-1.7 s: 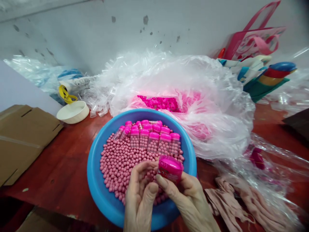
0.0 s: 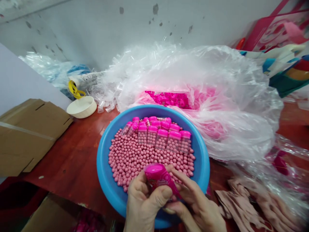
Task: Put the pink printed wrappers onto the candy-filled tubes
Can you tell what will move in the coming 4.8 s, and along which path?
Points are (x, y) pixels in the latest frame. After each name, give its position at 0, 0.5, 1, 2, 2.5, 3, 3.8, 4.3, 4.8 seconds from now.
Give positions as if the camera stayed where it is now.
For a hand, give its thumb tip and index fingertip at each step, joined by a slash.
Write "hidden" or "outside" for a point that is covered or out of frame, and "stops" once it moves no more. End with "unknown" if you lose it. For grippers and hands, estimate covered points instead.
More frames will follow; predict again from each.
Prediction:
candy tube with pink printed wrapper: (161, 180) (160, 179) (165, 185) (144, 197) hidden hidden hidden hidden hidden
pink printed wrapper: hidden hidden hidden hidden (206, 187) (206, 187) (206, 187) (205, 188) (220, 202)
left hand: (172, 185)/(165, 168) (159, 170)/(165, 169) (166, 179)/(173, 169) (153, 199)/(149, 190) unknown
right hand: (170, 201)/(175, 171) (170, 208)/(177, 173) (174, 205)/(175, 176) (156, 210)/(153, 199) (239, 221)/(233, 208) (244, 219)/(236, 209) (198, 179)/(197, 170) (210, 180)/(203, 182) (227, 213)/(213, 206)

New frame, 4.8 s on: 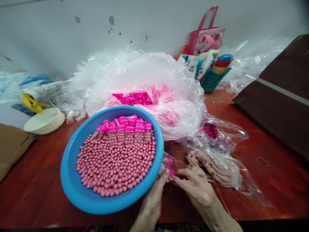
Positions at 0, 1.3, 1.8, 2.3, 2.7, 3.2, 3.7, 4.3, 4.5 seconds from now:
pink printed wrapper: (169, 171) (187, 175) (139, 179) (98, 157) (95, 156) (95, 156) (94, 157) (97, 157) (96, 155)
clear candy tube with pink cap: (139, 135) (139, 135) (139, 135) (136, 134) (129, 142) (131, 144) (129, 154) (121, 166) (122, 169)
clear candy tube with pink cap: (129, 135) (129, 135) (129, 135) (128, 136) (121, 142) stops
left hand: (167, 169)/(166, 168) (190, 173)/(189, 174) (152, 178)/(143, 178) (102, 154)/(98, 151) (99, 153)/(97, 150) (97, 153)/(95, 151) (98, 154)/(96, 151) (101, 153)/(104, 147) (100, 152)/(105, 149)
right hand: (180, 179)/(171, 178) (194, 187)/(190, 180) unknown

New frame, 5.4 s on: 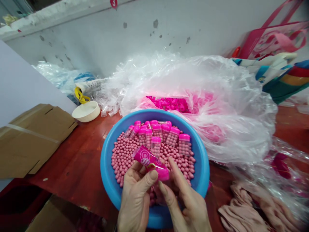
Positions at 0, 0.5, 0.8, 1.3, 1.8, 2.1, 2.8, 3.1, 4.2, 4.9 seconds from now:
pink printed wrapper: (150, 162) (151, 167) (149, 167) (144, 160) (149, 163) (153, 157) (155, 158) (150, 157) (146, 159) (152, 157)
clear candy tube with pink cap: (162, 184) (163, 190) (162, 191) (159, 183) (162, 186) (162, 182) (165, 181) (161, 177) (156, 182) (161, 177)
left hand: (158, 168)/(150, 158) (163, 178)/(156, 161) (164, 178)/(160, 161) (153, 164)/(160, 166) (162, 172)/(164, 165) (151, 168)/(164, 170) (149, 175)/(151, 171) (146, 170)/(154, 165) (147, 171)/(156, 166) (155, 174)/(163, 167)
right hand: (165, 184)/(169, 158) (167, 187)/(180, 155) (164, 189)/(179, 158) (161, 192)/(173, 162) (164, 195)/(176, 164) (168, 187)/(171, 159) (166, 188)/(169, 168) (162, 189)/(165, 170) unknown

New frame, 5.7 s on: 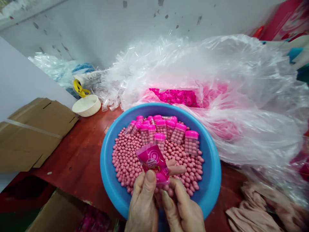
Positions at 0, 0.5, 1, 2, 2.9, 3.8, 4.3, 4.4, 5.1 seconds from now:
pink printed wrapper: (153, 164) (147, 154) (150, 152) (151, 152) (181, 163) (170, 155) (170, 160) (169, 164) (161, 157)
clear candy tube with pink cap: (162, 189) (160, 184) (159, 181) (157, 183) (167, 183) (167, 185) (166, 189) (165, 193) (158, 189)
left hand: (153, 166)/(167, 166) (152, 170)/(158, 160) (150, 169)/(157, 165) (151, 167)/(161, 172) (182, 186)/(181, 176) (155, 167)/(159, 161) (156, 168)/(159, 165) (157, 169)/(157, 170) (150, 166)/(151, 167)

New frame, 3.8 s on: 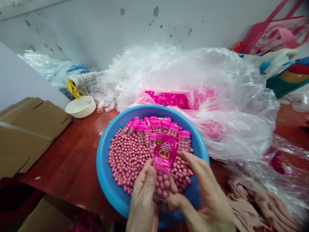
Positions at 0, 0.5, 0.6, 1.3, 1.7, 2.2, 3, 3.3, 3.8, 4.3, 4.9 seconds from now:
pink printed wrapper: (165, 153) (166, 157) (164, 161) (157, 155) (179, 154) (186, 167) (173, 151) (182, 159) (176, 148) (179, 159) (161, 162)
clear candy tube with pink cap: (162, 181) (162, 184) (161, 188) (155, 184) (163, 178) (163, 184) (160, 178) (159, 179) (173, 182) (168, 183) (163, 193)
left hand: (152, 164)/(155, 159) (153, 165)/(155, 163) (153, 166)/(153, 168) (147, 163)/(147, 165) (164, 174)/(163, 170) (163, 176)/(164, 175) (155, 167)/(154, 166) (162, 178)/(157, 170) (175, 181)/(163, 165) (172, 178)/(162, 168) (156, 166)/(157, 160)
right hand: (170, 186)/(182, 151) (161, 196)/(166, 165) (162, 197)/(166, 167) (162, 198)/(172, 159) (175, 166)/(170, 163) (162, 174)/(167, 183) (161, 175)/(158, 185) (159, 181)/(156, 162) (178, 172)/(165, 166) (169, 174)/(165, 174) (167, 175)/(156, 179)

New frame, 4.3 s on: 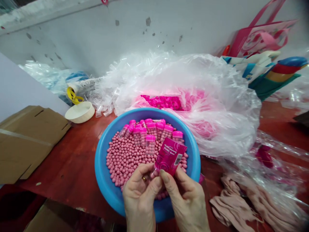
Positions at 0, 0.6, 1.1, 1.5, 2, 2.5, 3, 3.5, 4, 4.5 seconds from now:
pink printed wrapper: (169, 157) (153, 161) (144, 150) (143, 153) (144, 156) (150, 163) (142, 154) (148, 152) stops
clear candy tube with pink cap: (159, 179) (155, 189) (155, 177) (155, 179) (155, 182) (157, 186) (154, 179) (161, 177) (154, 180) (153, 179)
left hand: (162, 174)/(154, 166) (148, 165)/(150, 160) (150, 157)/(156, 155) (151, 163)/(159, 160) (160, 163)/(166, 162) (163, 173)/(166, 163) (147, 162)/(155, 155) (152, 168)/(164, 162) (148, 168)/(151, 168) (147, 169)/(148, 168)
right hand: (161, 171)/(158, 172) (158, 172)/(150, 177) (157, 186)/(157, 164) (156, 188)/(156, 166) (154, 194)/(158, 168) (156, 192)/(153, 169) (154, 182)/(149, 169) (155, 180)/(147, 173) (163, 171)/(157, 163) (164, 170)/(155, 165)

